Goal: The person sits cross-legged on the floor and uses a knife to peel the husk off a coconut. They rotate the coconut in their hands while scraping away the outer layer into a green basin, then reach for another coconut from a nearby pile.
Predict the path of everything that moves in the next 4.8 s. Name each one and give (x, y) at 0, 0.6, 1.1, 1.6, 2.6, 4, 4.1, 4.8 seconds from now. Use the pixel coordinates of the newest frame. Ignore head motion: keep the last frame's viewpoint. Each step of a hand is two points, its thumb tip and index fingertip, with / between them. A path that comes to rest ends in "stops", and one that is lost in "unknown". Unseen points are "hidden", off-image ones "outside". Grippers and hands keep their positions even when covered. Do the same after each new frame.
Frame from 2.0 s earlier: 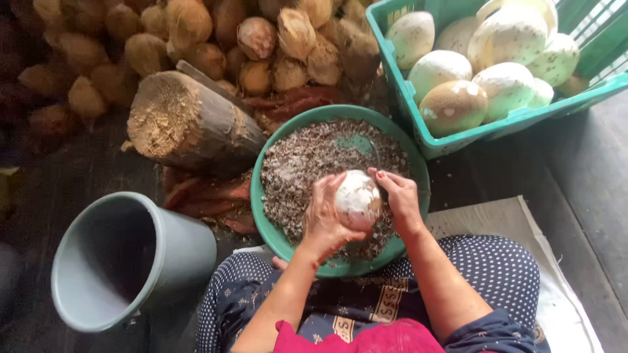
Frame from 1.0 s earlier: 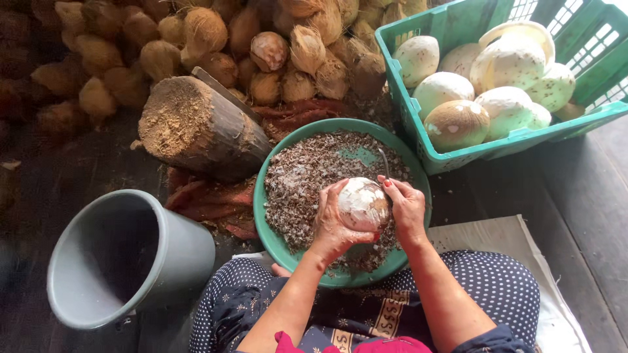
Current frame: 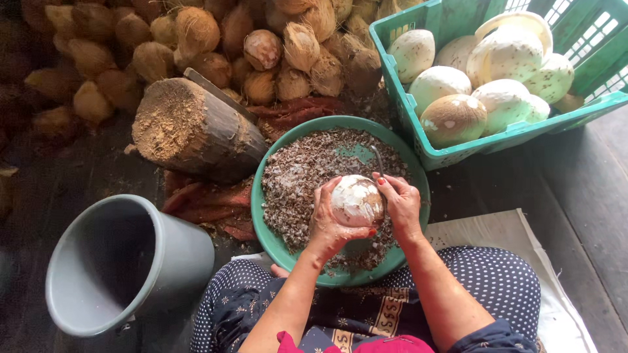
curved metal knife: (381, 170) (384, 168) (385, 167) (383, 169) (382, 162) (338, 190) (357, 182) (371, 167)
left hand: (376, 236)/(340, 178) (375, 239)/(335, 172) (378, 240)/(348, 176) (375, 241)/(348, 175) (376, 227)/(350, 173) (367, 206)/(347, 170) (368, 204)/(345, 171) (372, 224)/(346, 170)
right hand: (379, 179)/(375, 173) (380, 181)/(376, 173) (380, 180)/(378, 171) (376, 183)/(372, 175) (383, 176)/(379, 163) (354, 197)/(352, 183) (363, 188)/(359, 176) (370, 178)/(367, 173)

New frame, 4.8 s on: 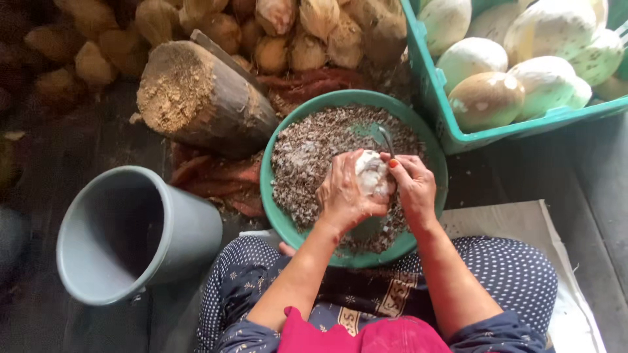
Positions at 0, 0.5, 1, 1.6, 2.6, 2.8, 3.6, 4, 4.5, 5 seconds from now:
curved metal knife: (391, 150) (396, 149) (383, 150) (372, 157) (402, 151) (363, 167) (362, 156) (381, 144) (389, 138) (356, 159)
left hand: (388, 210)/(364, 152) (390, 208)/(356, 146) (396, 203)/(362, 151) (381, 188)/(361, 154) (382, 216)/(371, 157) (383, 200)/(371, 152) (376, 181)/(368, 157) (387, 189)/(370, 153) (389, 201)/(372, 158) (376, 198)/(368, 163)
right hand: (389, 161)/(385, 156) (393, 159)/(386, 157) (388, 154)/(399, 144) (380, 166)/(375, 159) (398, 162)/(391, 157) (383, 171)/(379, 162) (375, 175)/(371, 159) (388, 159)/(385, 150) (393, 151)/(390, 148) (370, 173)/(367, 158)

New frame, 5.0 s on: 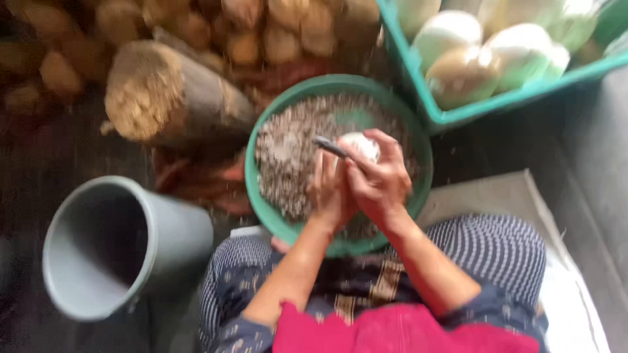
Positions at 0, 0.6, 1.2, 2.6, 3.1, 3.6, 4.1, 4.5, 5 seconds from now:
curved metal knife: (335, 149) (380, 133) (354, 131) (347, 149) (387, 128) (385, 131) (391, 135) (386, 132) (388, 129)
left hand: (361, 186)/(348, 151) (374, 191)/(360, 155) (372, 191)/(362, 158) (375, 182)/(358, 149) (380, 199)/(363, 148) (380, 194)/(359, 146) (383, 209)/(353, 140) (384, 211)/(357, 139) (384, 199)/(361, 144)
right hand: (350, 162)/(346, 147) (377, 139)/(368, 141) (364, 148)/(366, 133) (360, 166)/(358, 149) (388, 138)/(383, 131) (385, 149)/(382, 144) (388, 148)/(380, 142) (382, 146)/(378, 141) (387, 149)/(382, 138)

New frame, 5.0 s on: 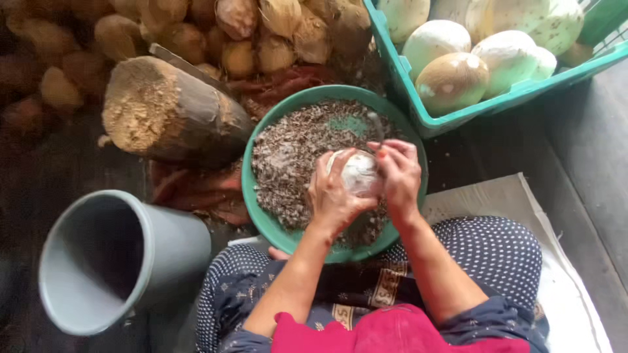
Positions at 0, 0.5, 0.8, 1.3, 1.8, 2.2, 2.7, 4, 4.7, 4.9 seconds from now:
curved metal knife: (380, 135) (372, 139) (356, 142) (377, 147) (337, 152) (355, 145) (376, 152) (368, 141) (367, 143) (373, 141)
left hand: (378, 204)/(354, 151) (380, 197)/(354, 146) (378, 197)/(356, 152) (374, 203)/(356, 150) (366, 189)/(352, 156) (373, 200)/(354, 153) (371, 202)/(355, 149) (375, 205)/(355, 147) (371, 202)/(354, 146) (368, 204)/(349, 148)
right hand: (380, 155)/(374, 144) (374, 153)/(369, 143) (364, 162)/(366, 150) (376, 157)/(375, 153) (350, 162)/(348, 156) (361, 160)/(359, 145) (372, 155)/(369, 162) (370, 154)/(366, 150) stops

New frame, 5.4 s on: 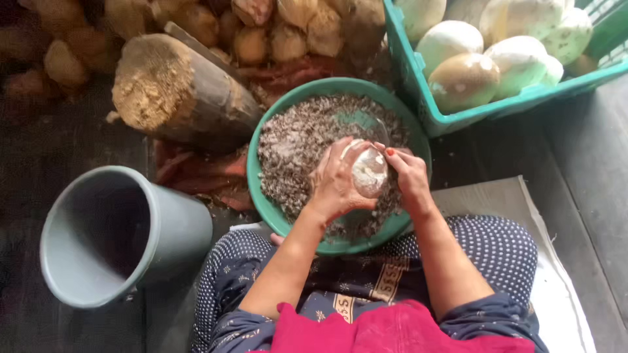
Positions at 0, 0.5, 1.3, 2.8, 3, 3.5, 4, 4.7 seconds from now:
partly peeled white coconut: (364, 170) (361, 165) (362, 165) (365, 158) (367, 162) (364, 156) (368, 163) (370, 161)
curved metal knife: (386, 140) (380, 139) (370, 131) (348, 145) (383, 127) (340, 145) (392, 133) (381, 121)
left hand: (378, 205)/(369, 144) (381, 197)/(361, 140) (374, 191)/(363, 143) (364, 172)/(356, 150) (380, 195)/(364, 139) (370, 175)/(359, 138) (392, 211)/(365, 128) (386, 196)/(373, 141)
right hand: (382, 149)/(374, 145) (381, 151)/(376, 147) (376, 142)/(375, 135) (362, 159)/(362, 159) (382, 135)/(380, 134) (353, 155)/(351, 144) (389, 143)/(381, 139) (381, 129)/(383, 128)

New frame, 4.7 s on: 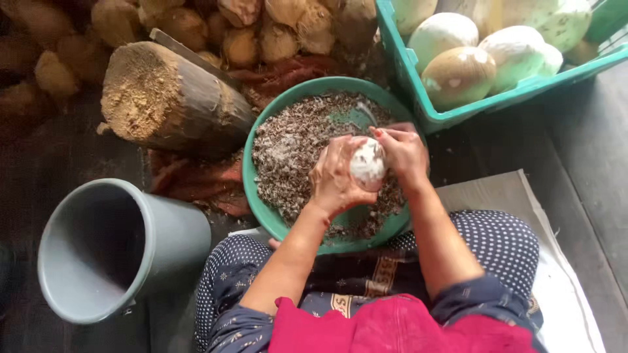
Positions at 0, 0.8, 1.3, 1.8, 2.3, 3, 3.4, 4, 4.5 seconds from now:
partly peeled white coconut: (363, 164) (361, 170) (352, 175) (360, 174) (358, 164) (352, 153) (343, 168) (357, 166) (353, 166)
curved metal knife: (373, 122) (395, 120) (383, 142) (385, 133) (332, 159) (359, 122) (374, 150) (397, 121) (354, 144)
left hand: (381, 199)/(365, 143) (369, 207)/(357, 145) (354, 220)/(335, 150) (375, 211)/(350, 145) (363, 178)/(350, 145) (372, 189)/(346, 141) (370, 191)/(321, 156) (375, 200)/(359, 150) (369, 190)/(354, 151)
right hand: (373, 130)/(375, 128) (396, 132)/(385, 128) (385, 147)/(381, 157) (388, 146)/(384, 142) (346, 171)/(343, 158) (357, 139)/(373, 133) (377, 156)/(369, 152) (396, 141)/(390, 131) (365, 160)/(358, 151)

